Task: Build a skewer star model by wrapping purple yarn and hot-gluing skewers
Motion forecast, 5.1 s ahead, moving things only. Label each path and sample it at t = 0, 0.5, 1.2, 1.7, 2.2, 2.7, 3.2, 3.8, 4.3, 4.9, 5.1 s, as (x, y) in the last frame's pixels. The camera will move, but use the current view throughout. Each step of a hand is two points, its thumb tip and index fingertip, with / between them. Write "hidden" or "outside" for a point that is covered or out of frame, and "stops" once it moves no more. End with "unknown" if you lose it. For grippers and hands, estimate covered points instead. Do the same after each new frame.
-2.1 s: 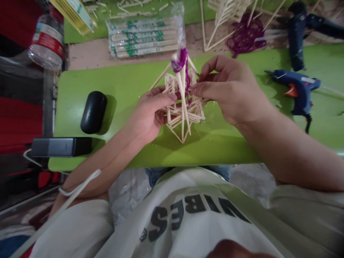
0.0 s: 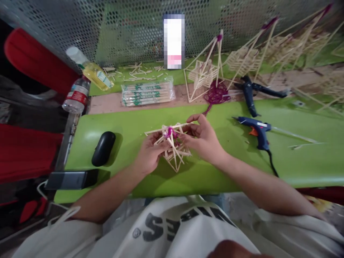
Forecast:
skewer star model with purple yarn: (173, 147) (175, 138) stops
left hand: (176, 143)/(169, 138) (175, 132)/(170, 129) (175, 136)/(172, 131) (173, 134)/(170, 130) (175, 136)/(172, 131) (175, 137)/(171, 131) (175, 136)/(171, 132) stops
right hand: (175, 137)/(188, 124) (179, 130)/(192, 117) (179, 127)/(193, 117) (178, 127)/(191, 118) (179, 129)/(192, 119) (177, 130)/(193, 120) (179, 127)/(189, 122) (181, 132)/(187, 123) (184, 143)/(187, 124) (195, 126)/(196, 125) (197, 117)/(199, 130)

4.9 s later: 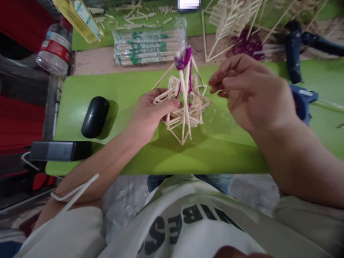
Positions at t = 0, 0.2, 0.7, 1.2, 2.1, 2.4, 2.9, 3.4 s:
left hand: (184, 99)/(177, 97) (184, 100)/(177, 98) (185, 101)/(176, 98) (183, 104)/(178, 98) (186, 106)/(179, 100) (186, 96)/(179, 100) (184, 99)/(178, 102) (184, 100)/(177, 103)
right hand: (219, 82)/(222, 78) (224, 68)/(224, 89) (206, 86)/(220, 81) (202, 106)/(209, 86) (202, 109)/(208, 91) (202, 110)/(211, 90) (202, 111)/(212, 93) (202, 111)/(213, 95)

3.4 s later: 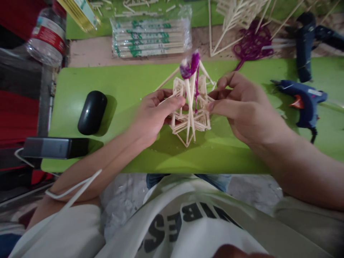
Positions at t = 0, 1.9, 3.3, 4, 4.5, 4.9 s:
left hand: (187, 97)/(180, 99) (190, 96)/(184, 102) (183, 91)/(180, 98) (194, 99)/(186, 100) (197, 102)/(188, 102) (200, 104)/(187, 101)
right hand: (206, 109)/(219, 92) (205, 110)/(225, 96) (201, 101)/(215, 88) (205, 101)/(221, 86) (202, 102)/(221, 88) (200, 101)/(220, 89)

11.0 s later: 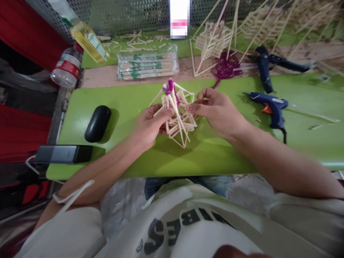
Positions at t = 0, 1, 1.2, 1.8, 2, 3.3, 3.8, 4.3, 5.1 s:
left hand: (180, 107)/(173, 113) (178, 107)/(173, 113) (178, 108)/(172, 113) (179, 110)/(173, 113) (181, 110)/(173, 114) (180, 111)/(176, 112) (180, 109)/(177, 112) (180, 110)/(177, 113) (173, 105)/(171, 111)

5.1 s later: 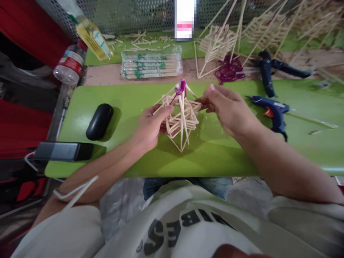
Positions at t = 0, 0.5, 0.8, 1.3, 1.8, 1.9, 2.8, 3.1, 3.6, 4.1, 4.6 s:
left hand: (177, 105)/(174, 111) (181, 106)/(174, 111) (178, 104)/(175, 110) (157, 91)/(169, 104) (158, 97)/(159, 111) (156, 101)/(154, 113) (166, 106)/(162, 109) (178, 100)/(173, 108) (181, 103)/(177, 108) (180, 103)/(174, 106) (178, 106)/(172, 110)

